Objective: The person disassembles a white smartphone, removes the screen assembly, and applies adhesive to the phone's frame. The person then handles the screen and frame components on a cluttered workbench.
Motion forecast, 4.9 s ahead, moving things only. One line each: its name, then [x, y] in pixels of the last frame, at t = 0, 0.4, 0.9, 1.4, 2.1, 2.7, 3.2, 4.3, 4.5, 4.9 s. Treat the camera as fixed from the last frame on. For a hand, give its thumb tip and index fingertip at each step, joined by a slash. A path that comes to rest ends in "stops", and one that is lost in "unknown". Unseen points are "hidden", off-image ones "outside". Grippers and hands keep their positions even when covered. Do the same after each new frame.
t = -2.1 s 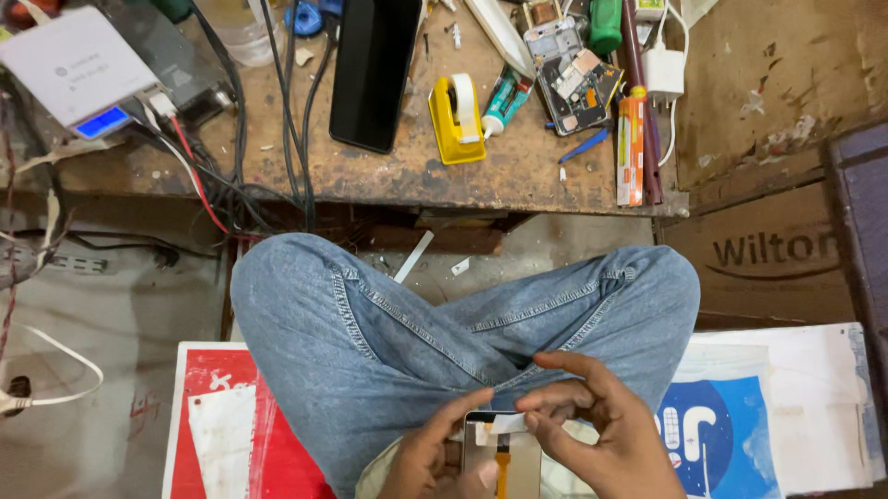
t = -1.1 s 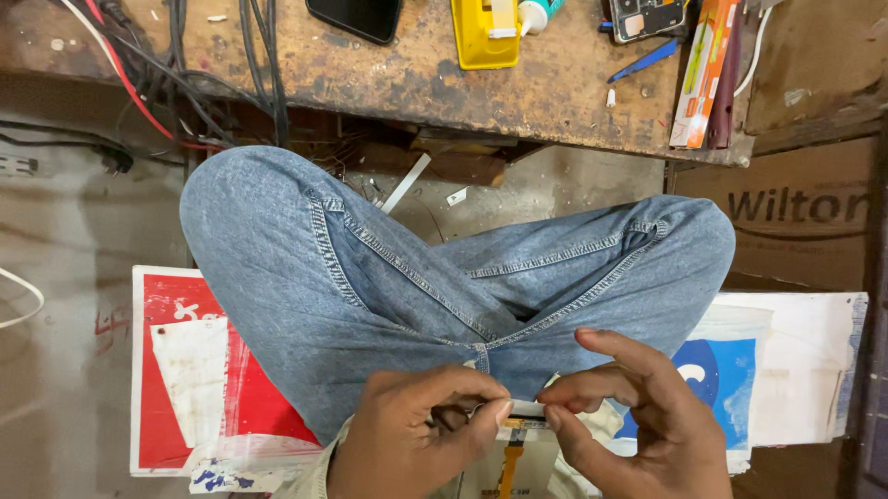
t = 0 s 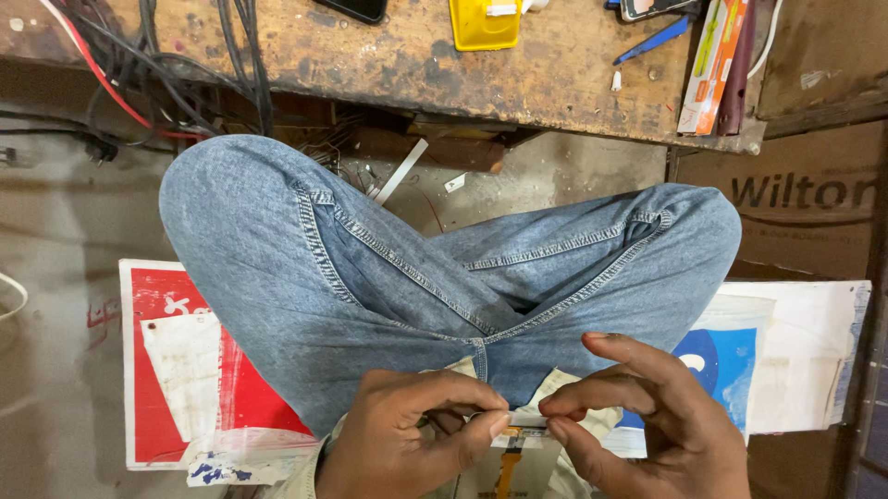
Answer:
phone screen assembly with orange flex cable: [511, 462] [512, 461] [517, 459] [519, 459] [521, 455] [519, 446] [590, 389] outside outside outside
left hand: [497, 418]/[494, 402] [498, 420]/[498, 405] [491, 441]/[498, 406] [501, 453]/[519, 407] [496, 454]/[519, 430] [508, 478]/[507, 432] [577, 408]/[578, 361] outside outside outside
right hand: [557, 431]/[595, 338] [553, 433]/[592, 338] [555, 434]/[593, 342] [550, 440]/[579, 351] [572, 439]/[572, 356] [535, 450]/[543, 358] [607, 400]/[696, 305] outside outside outside

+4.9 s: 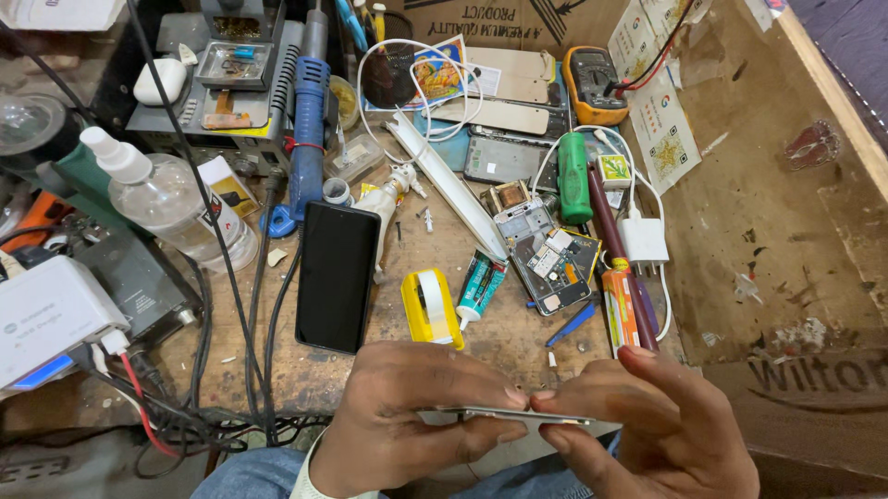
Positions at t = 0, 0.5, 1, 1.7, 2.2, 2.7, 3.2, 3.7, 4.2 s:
phone screen assembly with orange flex cable: [522, 416] [503, 419] [473, 355] [498, 353] [572, 286] [634, 211] [516, 114] [517, 128] [517, 128]
left hand: [504, 433]/[510, 397] [500, 407]/[510, 380] [432, 308]/[430, 278] [435, 297]/[446, 310] [475, 303]/[485, 292] [399, 284]/[402, 265] [227, 261]/[244, 251] [203, 265]/[219, 255] [238, 265]/[256, 255]
right hand: [559, 437]/[632, 340] [565, 401]/[606, 313] [514, 411]/[515, 320] [543, 381]/[554, 292] [580, 328]/[561, 299] [628, 221]/[628, 198] [512, 114]/[521, 112] [542, 201]/[576, 156] [523, 282]/[584, 218]

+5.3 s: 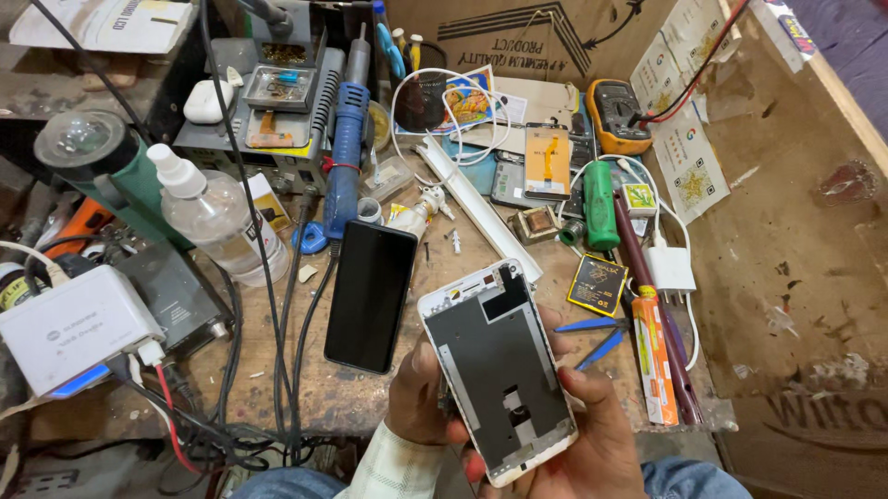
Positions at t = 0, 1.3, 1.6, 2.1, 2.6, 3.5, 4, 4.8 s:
white smartphone frame: [497, 371] [445, 307] [371, 288] [347, 291] [367, 297] [323, 301] [462, 320] [492, 332]
teal and white glue tube: [513, 304] [513, 304] [513, 304] [513, 304] [553, 300] [674, 282] [700, 343] [662, 309]
left hand: [415, 343]/[532, 304] [367, 288]/[460, 253] [291, 282]/[370, 225] [263, 287]/[352, 225] [289, 285]/[370, 231] [237, 295]/[325, 230] [388, 288]/[474, 262] [423, 294]/[494, 268]
right hand: [573, 366]/[482, 343] [571, 347]/[500, 350] [761, 302]/[680, 287] [573, 280]/[577, 269] [585, 285]/[604, 276] [717, 284]/[711, 262] [718, 323]/[717, 306] [685, 341]/[692, 279]

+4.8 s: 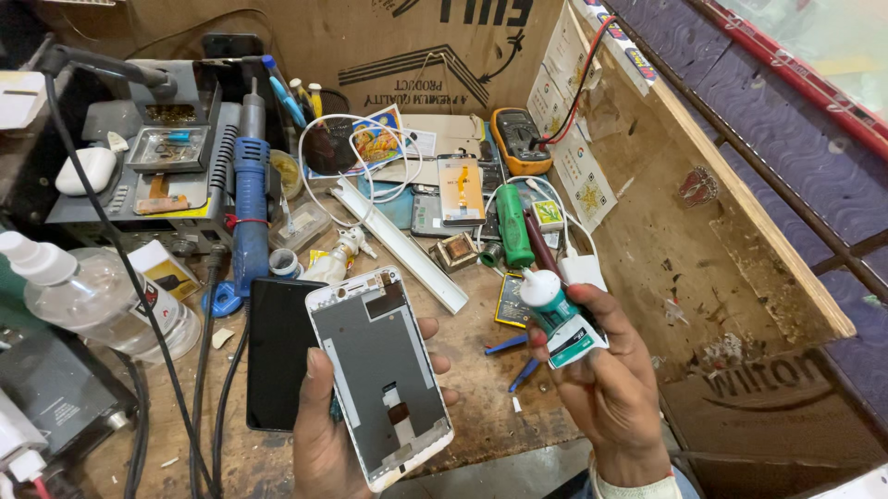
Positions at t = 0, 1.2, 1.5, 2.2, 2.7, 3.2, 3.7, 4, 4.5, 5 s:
white smartphone frame: [380, 377] [496, 354] [479, 375] stops
teal and white glue tube: [558, 317] [575, 332] [543, 347] [456, 350] [468, 348] [499, 374] [497, 360] [504, 359] [509, 362] [523, 368]
left hand: [309, 350]/[391, 307] [537, 377]/[494, 322] [532, 389]/[512, 321] [440, 359]/[461, 333] [474, 386]/[464, 328] [488, 376]/[488, 340] [486, 383]/[474, 350] [505, 389]/[488, 358] [513, 391]/[494, 367] [521, 396]/[506, 370]
right hand: [577, 345]/[571, 287] [592, 338]/[582, 297] [560, 363]/[570, 312] [453, 424]/[459, 381] [481, 389]/[485, 365] [512, 373]/[518, 344] [506, 377]/[507, 326] [522, 370]/[520, 333] [534, 369]/[526, 340] [548, 374]/[536, 347]

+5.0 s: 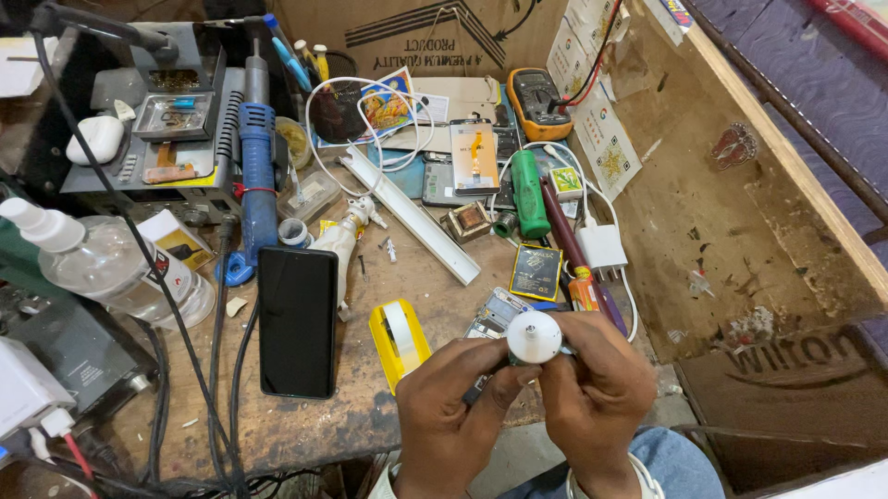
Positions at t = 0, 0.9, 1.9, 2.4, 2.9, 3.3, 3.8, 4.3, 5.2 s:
teal and white glue tube: [531, 342] [312, 377] [168, 416] [155, 413] [93, 429] [51, 444] [93, 433] [98, 434] [84, 422]
left hand: [530, 371]/[514, 343] [238, 325]/[299, 355] [76, 360]/[137, 393] [60, 356]/[129, 397] outside/[56, 412] [26, 399]/outside outside/[66, 416] [8, 380]/[73, 411] outside/[58, 401]
right hand: [559, 349]/[546, 321] [392, 427]/[381, 378] [351, 345]/[342, 311] [175, 450]/[181, 383] [145, 131]/[97, 77] [160, 95]/[152, 77] [158, 106]/[154, 79] [160, 106]/[147, 79] [253, 112]/[243, 59]

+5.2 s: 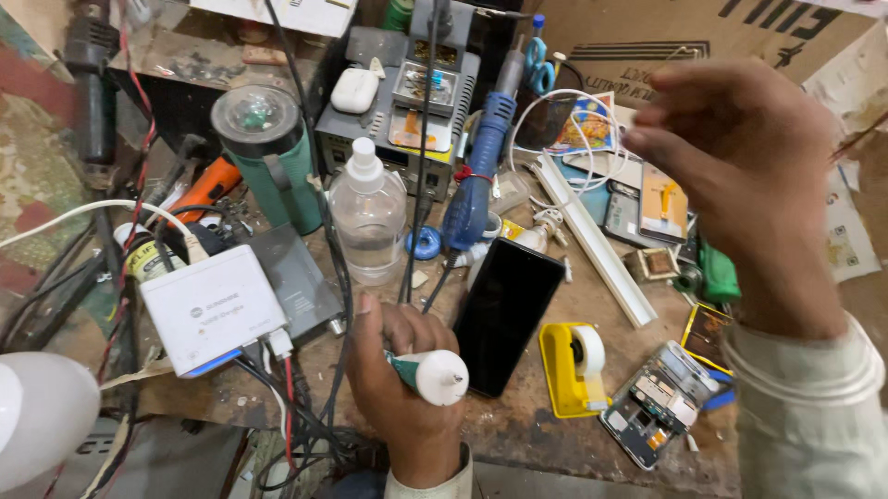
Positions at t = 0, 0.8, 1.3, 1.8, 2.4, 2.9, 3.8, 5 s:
teal and white glue tube: [426, 374] [522, 410] [705, 492] outside outside outside outside [727, 469]
left hand: [370, 312]/[404, 345] [480, 337]/[496, 374] [641, 376]/[650, 445] [682, 395]/[685, 468] [678, 403]/[682, 472] [682, 407]/[687, 476] [689, 409]/[692, 479] [659, 383]/[683, 438]

